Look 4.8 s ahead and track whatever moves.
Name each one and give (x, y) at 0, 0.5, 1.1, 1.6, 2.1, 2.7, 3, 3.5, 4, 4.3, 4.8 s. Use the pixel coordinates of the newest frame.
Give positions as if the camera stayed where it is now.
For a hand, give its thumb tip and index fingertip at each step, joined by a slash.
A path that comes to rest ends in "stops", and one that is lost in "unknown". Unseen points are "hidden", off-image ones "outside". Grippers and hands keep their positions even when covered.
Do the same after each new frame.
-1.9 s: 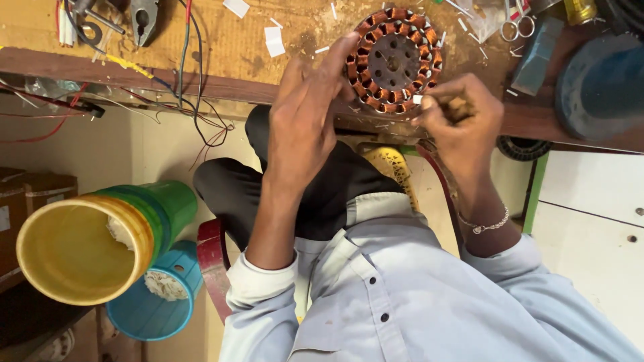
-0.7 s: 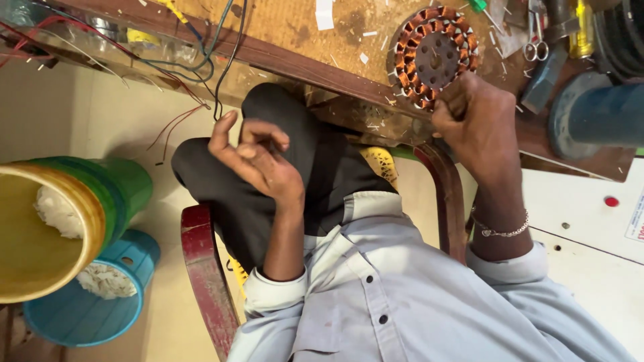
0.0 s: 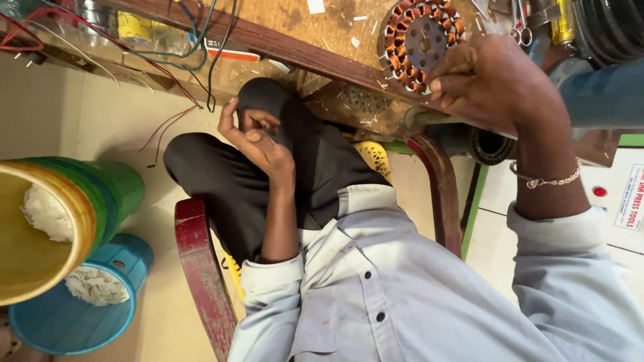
round motor stator with copper windings: (424, 43) (424, 43) (424, 43) (437, 29) (416, 38) (443, 41) (443, 41) (443, 41) (438, 34) (421, 41) (441, 21)
left hand: (251, 132)/(234, 100) (255, 135)/(270, 104) (249, 157)/(268, 118) (263, 154)/(280, 124) (263, 185)/(270, 154) (209, 289)/(212, 265) (205, 231)/(202, 234) (332, 83)/(329, 69) (419, 47)/(397, 17) (393, 90)/(376, 76) (415, 136)/(418, 135)
right hand: (432, 95)/(435, 80) (438, 81)/(443, 81) (444, 64)/(442, 58) (458, 21)/(417, 18) (419, 9)/(399, 14) (433, 43)/(428, 39) (485, 56)/(484, 59) (498, 80)/(532, 47) (414, 101)/(484, 19) (433, 104)/(450, 38) (428, 120)/(428, 96)

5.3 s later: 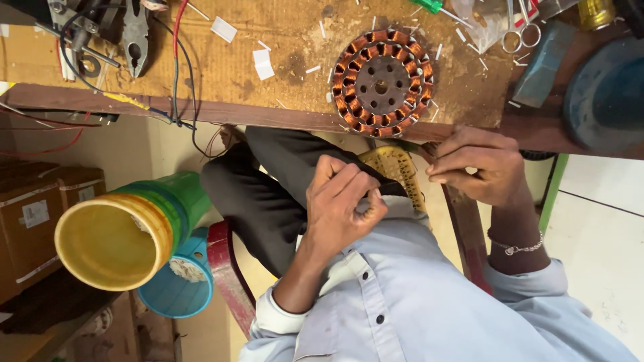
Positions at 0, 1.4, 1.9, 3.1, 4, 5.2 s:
left hand: (373, 188)/(372, 187) (419, 136)/(429, 114) (408, 133)/(411, 122) (396, 157)/(396, 149) (420, 132)/(414, 125) (415, 130)/(415, 130)
right hand: (429, 179)/(434, 165) (468, 137)/(479, 141) (456, 140)/(466, 143) (430, 166)/(433, 156) (442, 157)/(457, 159) (436, 157)/(447, 157)

